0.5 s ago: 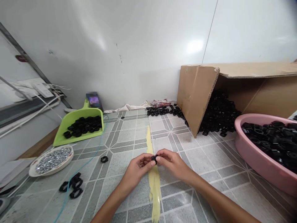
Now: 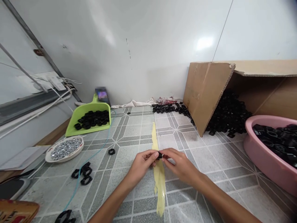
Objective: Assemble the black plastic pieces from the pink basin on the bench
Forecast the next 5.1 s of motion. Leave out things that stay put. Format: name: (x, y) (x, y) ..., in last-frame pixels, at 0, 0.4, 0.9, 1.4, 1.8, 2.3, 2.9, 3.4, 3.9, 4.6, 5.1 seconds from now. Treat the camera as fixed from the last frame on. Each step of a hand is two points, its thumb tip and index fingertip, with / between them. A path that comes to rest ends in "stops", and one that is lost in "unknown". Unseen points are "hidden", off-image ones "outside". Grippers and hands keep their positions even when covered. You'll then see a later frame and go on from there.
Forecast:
black plastic ring: (159, 155) (158, 153) (158, 154) (159, 155) (160, 156) (160, 158) (162, 159) (164, 161) (166, 158) hidden hidden
black plastic ring: (111, 151) (111, 151) (111, 151) (111, 151) (111, 151) (111, 151) (111, 151) (111, 151) (111, 151) (120, 143) (154, 150)
left hand: (160, 152)/(163, 153) (159, 150)/(162, 154) (159, 151)/(163, 155) (159, 151)/(162, 157) (160, 152)/(162, 159) (161, 154)/(162, 159) (162, 154)/(167, 156) (165, 168)/(167, 157) (159, 165)/(168, 155) (126, 146)/(124, 146) (157, 154)/(158, 148)
right hand: (164, 158)/(156, 153) (164, 152)/(163, 153) (161, 155)/(161, 157) (162, 151)/(162, 160) (162, 151)/(164, 160) (160, 156)/(166, 164) (163, 155)/(166, 164) (163, 150)/(167, 169) (163, 149)/(163, 169) (279, 158)/(279, 154) (217, 133)/(216, 131)

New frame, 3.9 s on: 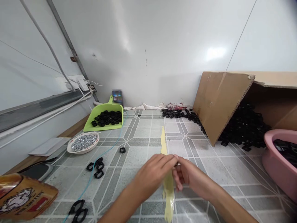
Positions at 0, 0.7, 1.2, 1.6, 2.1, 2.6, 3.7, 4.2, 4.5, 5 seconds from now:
black plastic ring: (123, 150) (131, 144) (163, 154) (160, 150) (166, 155) (172, 159) (175, 161) stops
small black plastic insert: hidden hidden hidden hidden (177, 145) (175, 159) (176, 161) (175, 164) (176, 163) (176, 161)
left hand: (170, 168)/(179, 159) (137, 146)/(134, 146) (168, 158)/(168, 152) (165, 157)/(165, 149) (170, 160)/(168, 154) (175, 166)/(175, 161) (175, 166)/(177, 157) (176, 165)/(178, 161) stops
right hand: (175, 153)/(173, 174) outside (232, 143)/(231, 141) (166, 117)/(167, 115) (175, 143)/(173, 142) (175, 164)/(174, 161) (178, 161)/(181, 171) (179, 168)/(174, 166) (177, 165)/(177, 168) (178, 162)/(176, 162)

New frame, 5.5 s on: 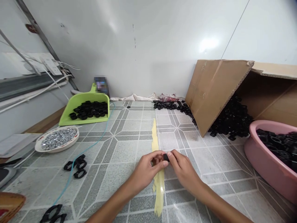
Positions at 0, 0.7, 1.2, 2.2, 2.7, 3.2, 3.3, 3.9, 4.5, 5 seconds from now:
black plastic ring: (80, 173) (80, 173) (80, 173) (80, 173) (97, 165) (114, 157) (142, 147) (151, 138) (155, 141) (156, 140)
right hand: (168, 154)/(168, 163) (167, 154)/(174, 168) (169, 152)/(171, 166) (168, 152)/(171, 167) unknown

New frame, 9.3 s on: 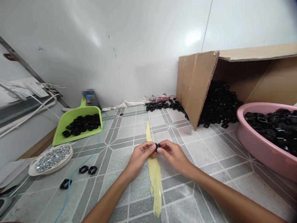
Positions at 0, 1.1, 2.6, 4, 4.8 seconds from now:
black plastic ring: (157, 147) (157, 149) (159, 148) (168, 153) (164, 148)
left hand: (157, 146)/(158, 147) (157, 145)/(159, 148) (158, 148)/(159, 150) (167, 154)/(166, 149) (166, 151)/(167, 145)
right hand: (159, 150)/(157, 150) (159, 149)/(160, 153) (159, 149)/(161, 154) (162, 141)/(165, 153) (164, 140)/(166, 152)

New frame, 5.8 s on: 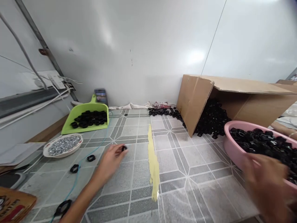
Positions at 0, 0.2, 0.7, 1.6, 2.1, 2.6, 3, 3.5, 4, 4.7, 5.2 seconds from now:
black plastic ring: (124, 148) (151, 133) (153, 134) (165, 144) (168, 146) (169, 147) (169, 147) (169, 145) (168, 146) (169, 147) (211, 152)
left hand: (128, 148)/(127, 145) (154, 134)/(153, 133) (157, 134)/(156, 131) (168, 144)/(168, 146) (173, 148)/(169, 146) (170, 142)/(168, 150) (170, 141)/(167, 150) (169, 139)/(166, 149) (170, 140)/(165, 150) (171, 141)/(168, 150) (130, 157)/(128, 154)
right hand: (227, 159)/(224, 156) (181, 146)/(179, 146) (169, 113)/(171, 111) (171, 144)/(174, 146) (174, 140)/(171, 141) (171, 146)/(169, 144) (172, 144)/(171, 152) (171, 143)/(170, 150) (171, 143)/(170, 149) (171, 143)/(172, 151) (198, 157)/(195, 148)

